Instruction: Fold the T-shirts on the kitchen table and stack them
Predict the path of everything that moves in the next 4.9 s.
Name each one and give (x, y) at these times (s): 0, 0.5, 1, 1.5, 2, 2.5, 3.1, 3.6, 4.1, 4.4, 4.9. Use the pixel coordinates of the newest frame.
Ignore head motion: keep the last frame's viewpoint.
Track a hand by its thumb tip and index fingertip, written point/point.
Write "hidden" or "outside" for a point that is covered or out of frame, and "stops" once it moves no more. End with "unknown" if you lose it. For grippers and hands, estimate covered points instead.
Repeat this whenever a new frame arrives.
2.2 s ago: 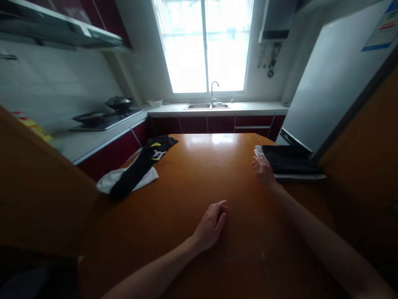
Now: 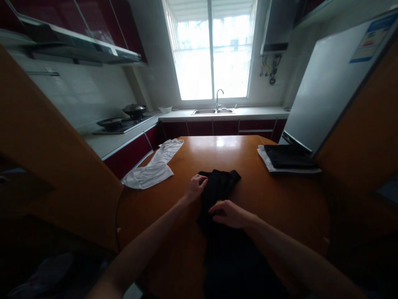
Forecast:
black T-shirt with yellow and white print: (224, 233) (212, 242) (215, 235) (217, 229) (225, 116) (217, 154) (216, 162) (219, 174) (219, 190) (220, 192) (220, 206)
left hand: (208, 180)/(209, 180) (211, 192)/(214, 187) (184, 196)/(182, 194) (186, 194)/(191, 190) (184, 103)/(181, 100) (185, 163)/(189, 164) (197, 182)/(202, 176) (185, 178)/(188, 177) (175, 196)/(172, 189) (194, 203)/(197, 192) (201, 175)/(205, 173)
right hand: (215, 217)/(210, 212) (233, 192)/(229, 186) (260, 183)/(258, 182) (264, 192)/(258, 188) unknown

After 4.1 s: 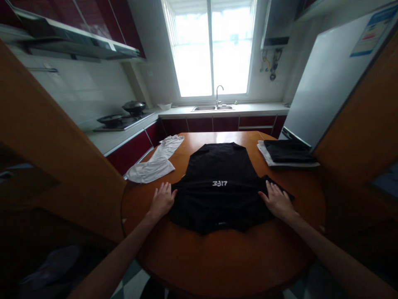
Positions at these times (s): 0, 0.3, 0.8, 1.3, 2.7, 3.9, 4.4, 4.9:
black T-shirt with yellow and white print: (220, 183) (221, 185) (221, 198) (220, 201) (222, 190) (222, 190) (220, 194) (219, 196)
left hand: (177, 189)/(174, 182) (195, 195)/(198, 185) (202, 169)/(205, 167) (197, 155)/(197, 150) (221, 191)/(223, 183) (211, 222)/(214, 222) (176, 200)/(175, 194) (167, 200)/(166, 201)
right hand: (260, 191)/(265, 181) (258, 189)/(261, 178) (240, 168)/(238, 166) (241, 150)/(242, 146) (231, 191)/(228, 183) (233, 226)/(235, 231) (220, 211)/(216, 200) (197, 204)/(193, 204)

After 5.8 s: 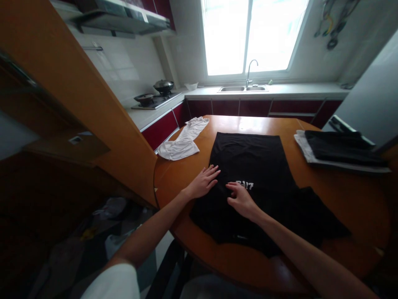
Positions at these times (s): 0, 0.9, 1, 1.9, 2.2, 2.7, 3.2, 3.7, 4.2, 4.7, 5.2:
left hand: (218, 182)/(222, 172) (222, 184)/(226, 173) (222, 183)/(226, 170) (251, 178)/(254, 172) (263, 180)/(261, 176) (276, 178)/(274, 176) (268, 172)/(276, 175) (224, 176)/(227, 176) (229, 186)/(230, 173) (222, 175)/(220, 164) (215, 194)/(221, 186)
right hand: (230, 199)/(223, 186) (221, 202)/(222, 187) (236, 193)/(235, 182) (297, 190)/(294, 186) (263, 199)/(258, 194) (287, 239)/(284, 217) (299, 233)/(289, 219) (278, 217)/(275, 222) (265, 191)/(271, 178) (275, 181)/(281, 170) (282, 213)/(274, 200)

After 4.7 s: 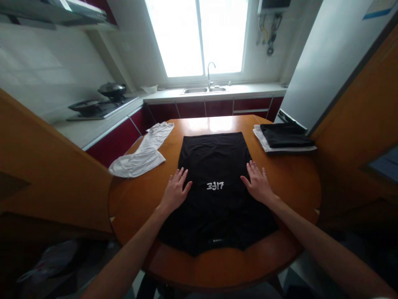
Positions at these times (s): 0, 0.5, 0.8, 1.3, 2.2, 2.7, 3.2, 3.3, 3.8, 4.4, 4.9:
black T-shirt with yellow and white print: (215, 186) (215, 186) (215, 186) (216, 188) (215, 177) (215, 173) stops
left hand: (192, 183)/(189, 171) (184, 206)/(190, 195) (162, 239)/(183, 232) (164, 237)/(177, 232) (174, 181)/(175, 179) (180, 170)/(180, 171) (195, 181)/(198, 170) (199, 187)/(200, 174) (206, 182)/(205, 170) (214, 183)/(214, 171) (211, 183)/(210, 170)
right hand: (241, 176)/(245, 165) (249, 206)/(241, 196) (268, 236)/(254, 230) (267, 225)/(254, 221) (251, 169)/(250, 169) (244, 160)/(245, 163) (236, 172)/(234, 164) (233, 179)/(232, 168) (225, 178)/(226, 166) (215, 183)/(215, 170) (224, 174)/(225, 164)

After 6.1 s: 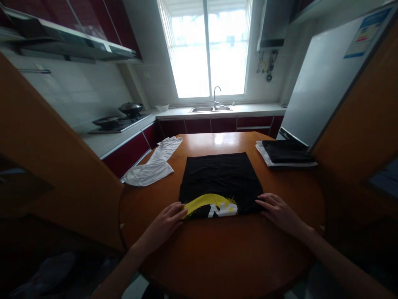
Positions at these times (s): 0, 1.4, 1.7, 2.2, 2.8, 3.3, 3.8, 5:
black T-shirt with yellow and white print: (220, 184) (219, 202) (217, 198) (220, 191) (220, 191) (220, 191) (220, 191) (221, 188)
left hand: (181, 220)/(190, 212) (185, 186)/(184, 186) (185, 185)/(185, 186) (203, 190)/(203, 179) (219, 184)/(220, 175) (218, 185)/(219, 175) (208, 184)/(205, 175) (225, 182)/(223, 174)
right hand: (263, 211)/(255, 203) (247, 178)/(247, 179) (243, 173)/(243, 175) (229, 183)/(228, 175) (220, 182)/(220, 173) (247, 173)/(251, 166) (227, 183)/(229, 173) (255, 173)/(258, 173)

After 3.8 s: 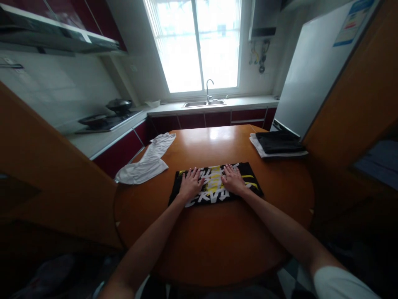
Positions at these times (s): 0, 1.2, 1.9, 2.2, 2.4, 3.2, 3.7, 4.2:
black T-shirt with yellow and white print: (214, 184) (216, 180) (207, 182) (206, 183) (204, 184) (191, 186) stops
left hand: (204, 178)/(201, 169) (220, 175)/(218, 168) (227, 171)/(227, 163) (228, 177)/(229, 169) (223, 173)/(224, 161) (180, 186)/(181, 175) (181, 182)/(182, 172) (193, 183)/(193, 173)
right hand: (223, 176)/(225, 167) (249, 165)/(252, 164) (228, 174)/(225, 165) (233, 171)/(230, 166) (236, 165)/(233, 164) (211, 201)/(198, 194) (205, 212)/(196, 199) (198, 194)/(193, 183)

